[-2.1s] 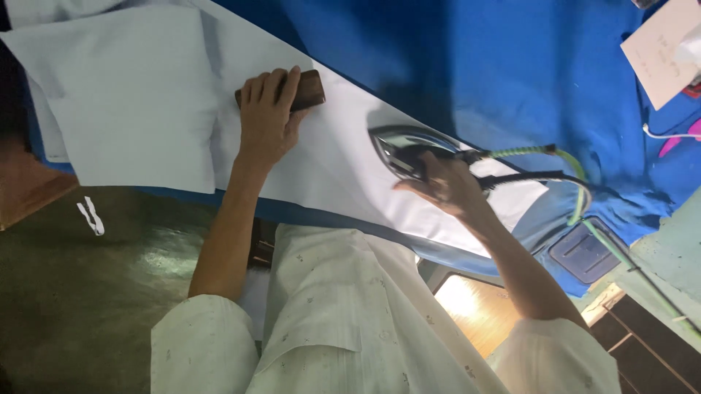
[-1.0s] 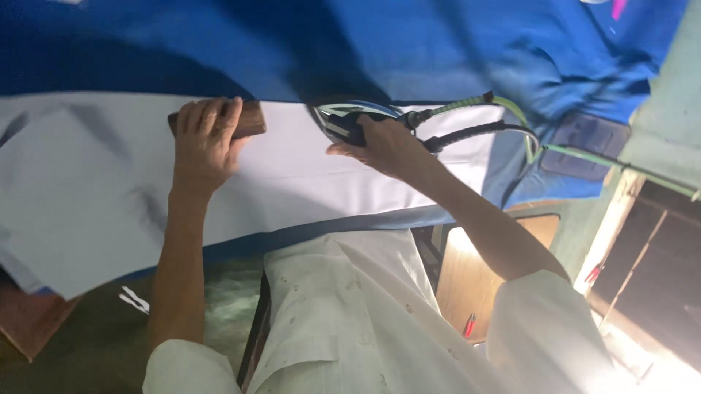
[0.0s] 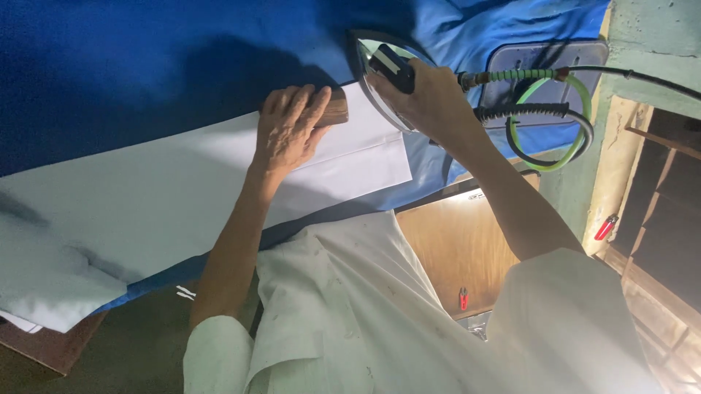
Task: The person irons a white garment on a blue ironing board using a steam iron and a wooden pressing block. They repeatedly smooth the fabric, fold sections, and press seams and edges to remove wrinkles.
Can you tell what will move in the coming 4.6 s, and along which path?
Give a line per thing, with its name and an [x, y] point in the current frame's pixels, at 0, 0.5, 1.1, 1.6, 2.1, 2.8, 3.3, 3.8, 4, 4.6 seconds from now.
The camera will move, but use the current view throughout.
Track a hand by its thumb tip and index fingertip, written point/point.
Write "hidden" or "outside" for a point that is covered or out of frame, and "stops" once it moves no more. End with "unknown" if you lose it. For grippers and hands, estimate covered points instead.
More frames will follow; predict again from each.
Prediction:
steam iron: [396, 79] [329, 124] [202, 197] [341, 156] [389, 142] [480, 188] [260, 204] [170, 237] [226, 215] [345, 181]
wooden pressing block: [309, 109] [129, 175] [72, 211] [208, 195] [235, 186] [365, 163] [102, 265] [28, 282] [82, 261] [171, 231]
left hand: [328, 123]/[326, 92] [189, 164]/[160, 138] [143, 189]/[103, 172] [262, 185]/[235, 155] [269, 183]/[242, 155] [396, 166]/[410, 146] [188, 221]/[150, 206] [114, 244]/[62, 241] [170, 230]/[138, 211] [236, 206]/[209, 183]
right hand: [369, 83]/[398, 90] [317, 174]/[337, 133] [178, 242]/[210, 218] [313, 186]/[352, 172] [364, 164]/[401, 155] [476, 153]/[483, 183] [248, 239]/[275, 201] [151, 293]/[172, 263] [206, 272]/[230, 240] [321, 233]/[350, 205]

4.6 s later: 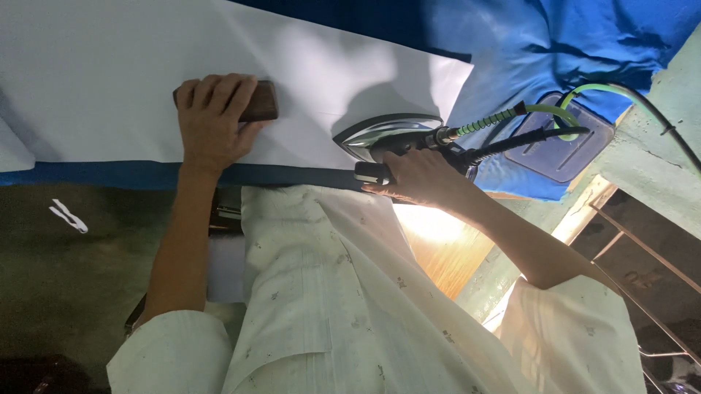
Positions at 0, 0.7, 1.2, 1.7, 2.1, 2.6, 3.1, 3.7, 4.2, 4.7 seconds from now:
steam iron: [400, 144] [444, 156] [473, 172] [546, 186] [543, 168] [527, 164] stops
wooden pressing block: [230, 101] [319, 116] [329, 117] [424, 138] [292, 123] [325, 120] outside stops
white trousers: [164, 88] [164, 88] [164, 88] [164, 88] [164, 88] [164, 88] [155, 70] [161, 38] [157, 43] [164, 49]
left hand: [272, 118]/[257, 76] [349, 137]/[355, 102] [360, 145]/[363, 105] [435, 151]/[459, 137] [304, 137]/[321, 125] [338, 133]/[349, 125] outside outside outside outside
right hand: [359, 186]/[387, 171] [413, 192]/[436, 180] [456, 200]/[473, 187] [588, 153]/[565, 183] [591, 148]/[557, 172] [470, 114]/[481, 101] [440, 99]/[445, 94] [512, 163]/[517, 163] [407, 180]/[417, 159] [424, 152]/[421, 167]

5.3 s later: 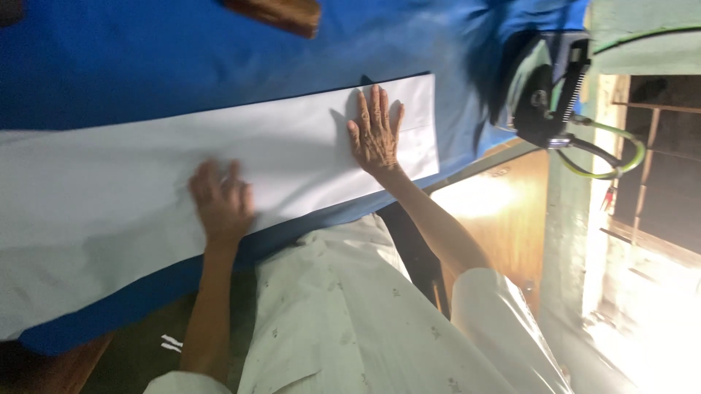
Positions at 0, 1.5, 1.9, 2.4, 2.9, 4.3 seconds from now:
steam iron: [542, 90] [408, 100] [376, 106] [365, 119] stops
left hand: [250, 189]/[236, 163] [316, 121]/[315, 97] [254, 133]/[246, 104] [177, 187]/[147, 169] [164, 216]/[144, 196] [136, 162]/[98, 141]
right hand: [352, 120]/[361, 90] [396, 124]/[409, 97] [353, 134]/[365, 104] [277, 87]/[259, 84] [80, 152]/[91, 138] [216, 107]/[207, 61]

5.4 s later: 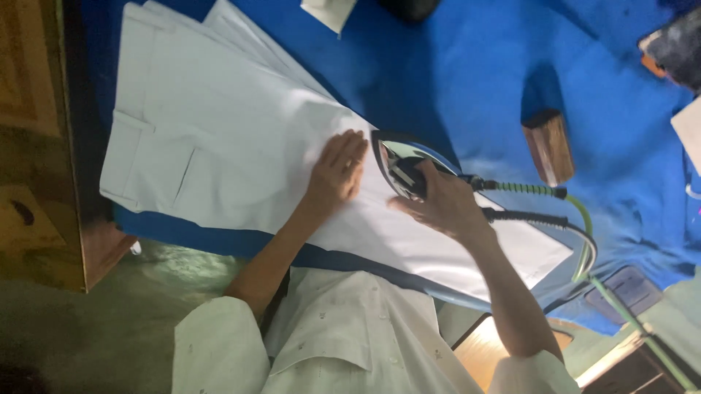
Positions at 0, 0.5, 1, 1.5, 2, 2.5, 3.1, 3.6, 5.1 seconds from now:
steam iron: [418, 173] [423, 186] [423, 186] [428, 176] [387, 148] [376, 141] [373, 167] [478, 238] [570, 275]
left hand: [362, 159]/[369, 139] [365, 158]/[364, 126] [349, 134]/[335, 108] [336, 97]/[311, 80] [327, 85]/[311, 77] [308, 107]/[307, 96] [274, 188]/[280, 178] [310, 219]/[316, 211] [536, 187]/[568, 185]
right hand: [398, 194]/[420, 172] [258, 28]/[276, 49] [330, 57]/[330, 45] [412, 182]/[439, 179] [356, 166]/[387, 160] [339, 148]/[372, 144] [330, 196]/[362, 170] [457, 259]/[474, 236] [544, 283]/[554, 266]

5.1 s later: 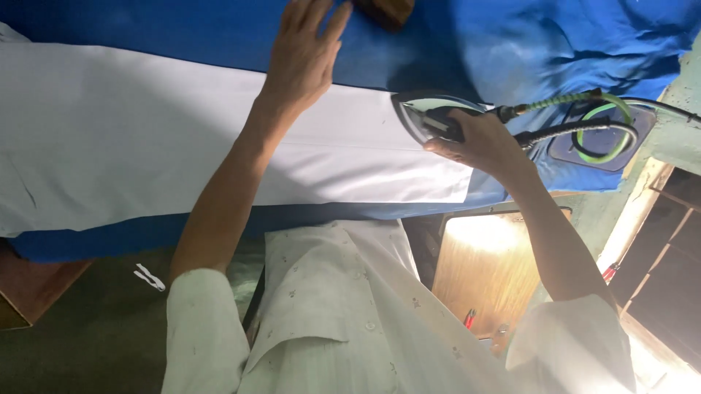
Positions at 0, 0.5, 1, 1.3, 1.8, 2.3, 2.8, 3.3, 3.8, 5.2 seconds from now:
steam iron: [449, 123] [373, 112] [305, 92] [432, 110] [542, 110] [584, 173] [448, 177] [332, 196] [310, 227] [320, 203]
wooden pressing block: [386, 11] [291, 48] [190, 87] [260, 92] [353, 97] [457, 120] [469, 126] stops
white trousers: [197, 137] [197, 137] [197, 137] [197, 137] [197, 137] [197, 137] [197, 137] [197, 137] [197, 137] [227, 124]
right hand: [423, 145]/[445, 124] [348, 157]/[367, 121] [274, 124]/[312, 94] [394, 129]/[427, 125] [512, 104]/[520, 108] [566, 151]/[564, 176] [416, 198]/[438, 187] [310, 218]/[346, 205] [241, 192]/[237, 178] [320, 209]/[347, 198]

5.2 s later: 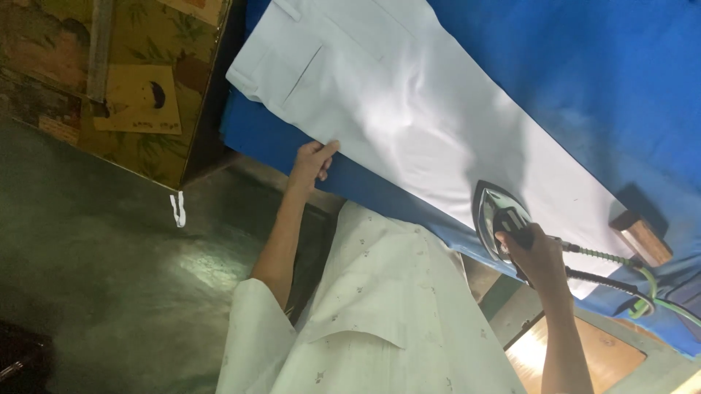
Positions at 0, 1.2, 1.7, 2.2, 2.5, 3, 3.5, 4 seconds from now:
steam iron: [507, 228] [396, 165] [419, 171] [415, 156] [411, 152] [359, 155] stops
wooden pressing block: [641, 238] [641, 238] [641, 238] [632, 159] [405, 31] [268, 213] [281, 196] [295, 188]
white trousers: [422, 126] [441, 110] stops
left hand: [338, 145]/[333, 156] [417, 77]/[408, 86] unknown
right hand: [500, 233]/[520, 237] [341, 173]/[366, 175] [370, 147]/[386, 148] [368, 156]/[383, 155] [352, 174]/[377, 164] [329, 173]/[374, 169] [344, 167]/[381, 173] [346, 166]/[386, 170]

